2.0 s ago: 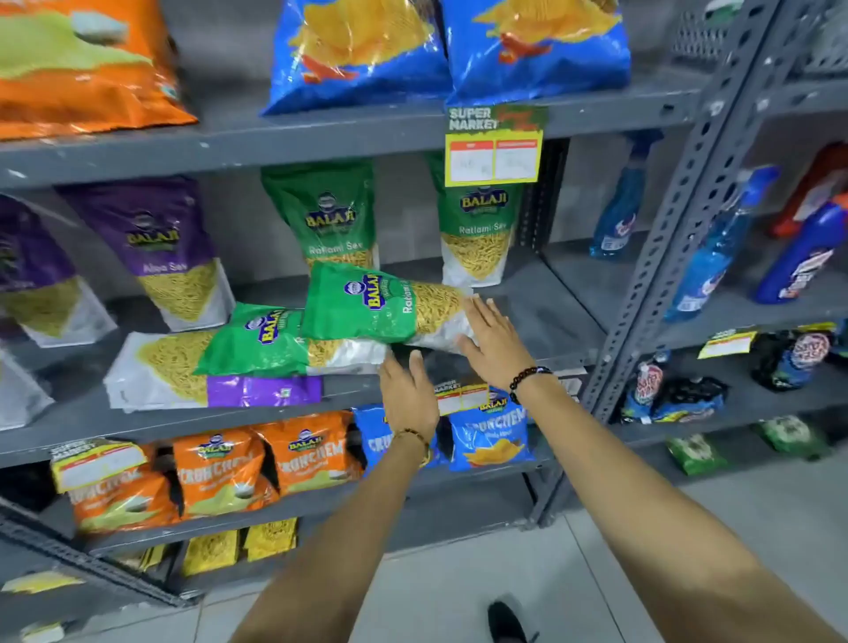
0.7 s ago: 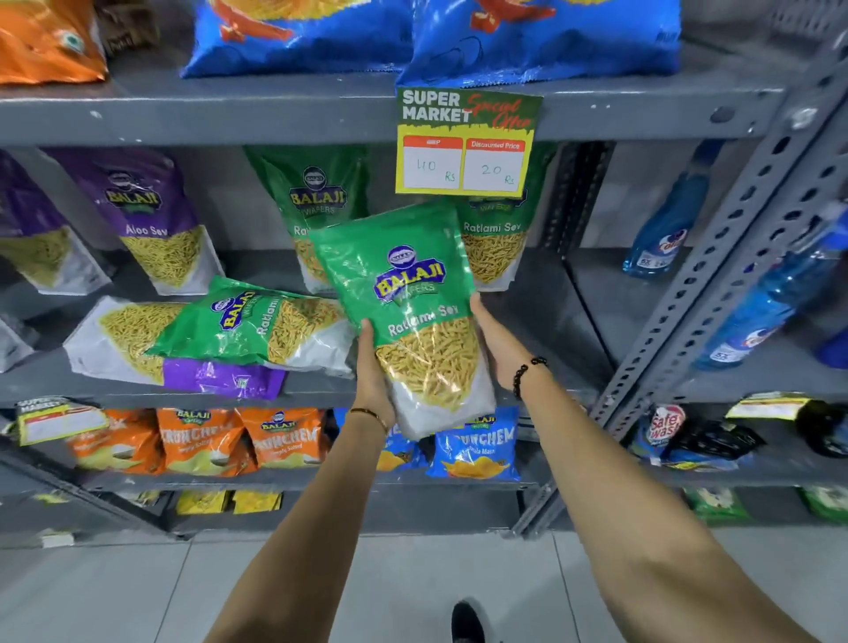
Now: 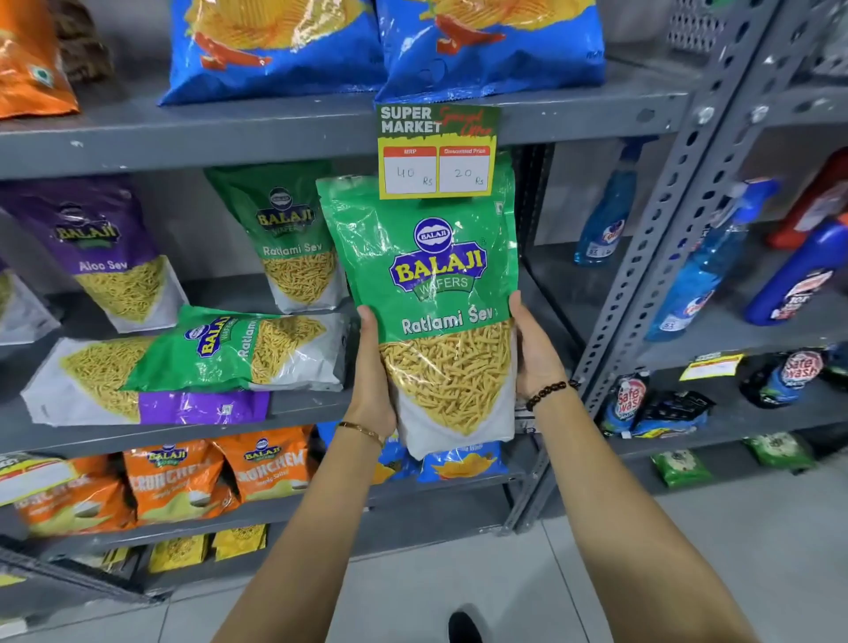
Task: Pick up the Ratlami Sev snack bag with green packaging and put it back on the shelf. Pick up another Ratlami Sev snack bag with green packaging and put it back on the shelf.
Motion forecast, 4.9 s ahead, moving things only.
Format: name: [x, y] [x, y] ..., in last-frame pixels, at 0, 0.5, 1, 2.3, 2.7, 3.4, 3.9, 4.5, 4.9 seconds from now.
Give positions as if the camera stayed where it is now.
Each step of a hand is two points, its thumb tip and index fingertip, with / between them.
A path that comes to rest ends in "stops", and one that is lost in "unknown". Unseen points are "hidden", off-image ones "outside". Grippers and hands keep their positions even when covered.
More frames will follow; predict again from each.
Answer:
green Ratlami Sev snack bag: [435, 312] [475, 266] [480, 269] stops
green Ratlami Sev snack bag: [245, 350] [245, 350] [245, 350] [248, 347] [245, 341] [204, 373] [268, 328] [316, 272] [315, 264]
purple Aloo Sev snack bag: [132, 388] [132, 388] [132, 388] [132, 388] [132, 388] [132, 388] [132, 388] [132, 388] [164, 376]
left hand: [371, 308]/[404, 303] [427, 258]/[454, 266] [410, 280]/[425, 289] [242, 358]/[281, 378] [223, 359]/[269, 371] [158, 380]/[192, 394] [222, 339]/[256, 345] [276, 296]/[287, 291] [230, 307]/[234, 304]
right hand: [504, 297]/[468, 303] [518, 260]/[508, 257] [524, 265]/[522, 262] [281, 302]/[303, 310] [279, 318]/[309, 325] [275, 433]/[278, 400] [327, 340]/[325, 331] [369, 290]/[368, 280] [364, 307]/[372, 316]

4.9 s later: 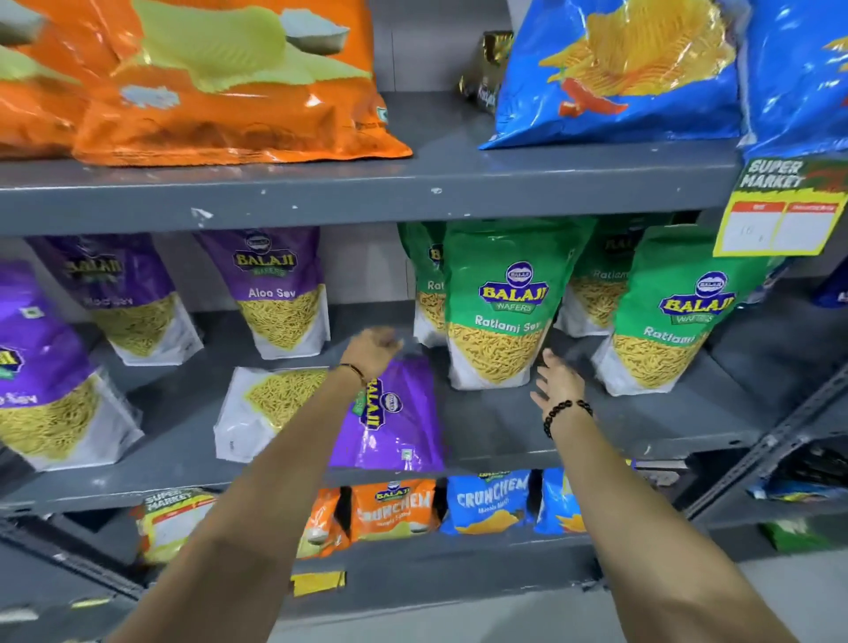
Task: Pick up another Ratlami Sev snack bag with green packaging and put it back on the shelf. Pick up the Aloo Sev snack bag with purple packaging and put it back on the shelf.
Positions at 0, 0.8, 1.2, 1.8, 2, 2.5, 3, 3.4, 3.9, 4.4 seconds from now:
purple Aloo Sev snack bag: [347, 415] [304, 432] [315, 431] [70, 482] [60, 473] [216, 350] [248, 343] [251, 346] [240, 356] [239, 355]
left hand: [400, 343]/[394, 338] [302, 397]/[304, 389] [295, 401]/[300, 408] [105, 468]/[199, 451] [88, 463]/[184, 447] [214, 368]/[227, 366] [245, 431]/[239, 405] [247, 443]/[241, 407] [244, 440]/[230, 419] [242, 437]/[225, 417]
right hand: [541, 350]/[537, 359] [391, 444]/[347, 465] [372, 431]/[357, 445] [293, 406]/[296, 378] [289, 401]/[292, 368] [317, 328]/[300, 321] [316, 386]/[335, 363] [301, 423]/[309, 384] [279, 440]/[305, 397] [283, 432]/[306, 393]

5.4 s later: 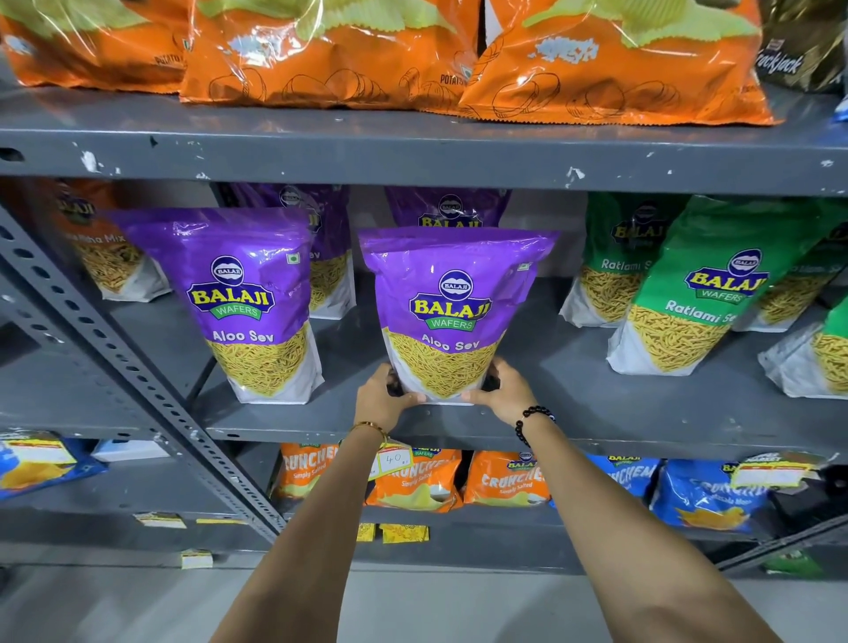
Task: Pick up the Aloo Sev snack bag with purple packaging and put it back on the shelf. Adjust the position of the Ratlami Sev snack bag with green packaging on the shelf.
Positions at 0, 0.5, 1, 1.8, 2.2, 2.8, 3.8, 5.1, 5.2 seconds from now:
green Ratlami Sev snack bag: [709, 289] [709, 289] [709, 289] [709, 289] [709, 289] [708, 290] [696, 314] stops
left hand: [424, 394]/[403, 373] [327, 396]/[243, 395] [313, 392]/[235, 389] [382, 426]/[315, 405] [564, 439]/[521, 403] [650, 361]/[599, 334] [633, 381]/[615, 369] [626, 388]/[603, 378] [627, 389]/[604, 378]
right hand: [459, 393]/[474, 362] [459, 401]/[471, 365] [461, 399]/[471, 367] [508, 432]/[534, 383] [652, 428]/[688, 397] [689, 361]/[714, 337] [675, 388]/[678, 371] [676, 396]/[677, 379] [676, 396]/[677, 379]

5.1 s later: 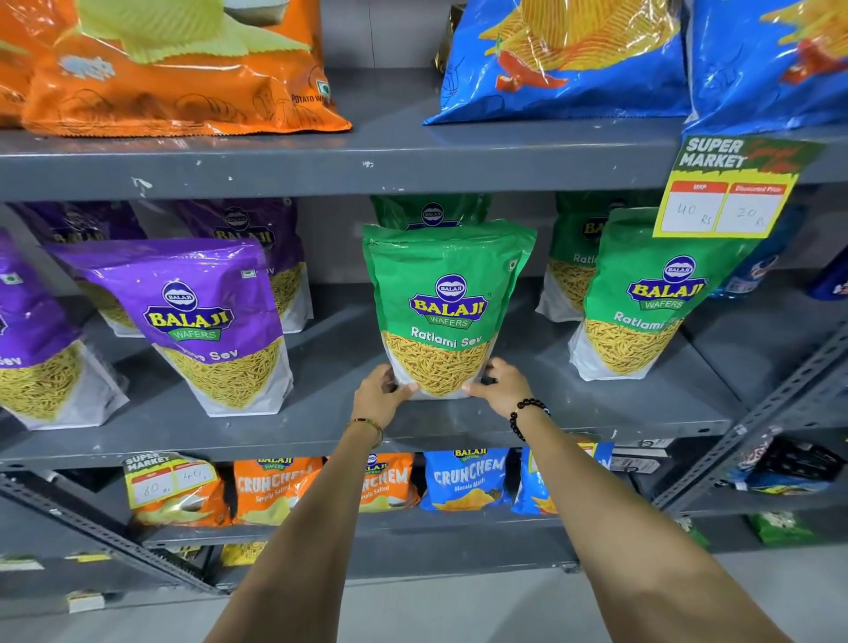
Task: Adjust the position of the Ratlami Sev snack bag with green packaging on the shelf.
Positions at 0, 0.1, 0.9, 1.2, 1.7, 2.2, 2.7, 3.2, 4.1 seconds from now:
left hand: [415, 385]/[403, 376] [416, 385]/[403, 376] [440, 430]/[413, 413] [549, 416]/[526, 395] [608, 368]/[569, 345] [602, 377]/[571, 362] [602, 378]/[575, 365] [601, 376]/[575, 363] [597, 373]/[570, 358]
right hand: [463, 389]/[474, 372] [463, 389]/[474, 372] [527, 422]/[552, 381] [618, 401]/[651, 378] [635, 373]/[652, 342] [638, 384]/[650, 347] [638, 385]/[647, 349] [638, 384]/[647, 349] [642, 379]/[644, 350]

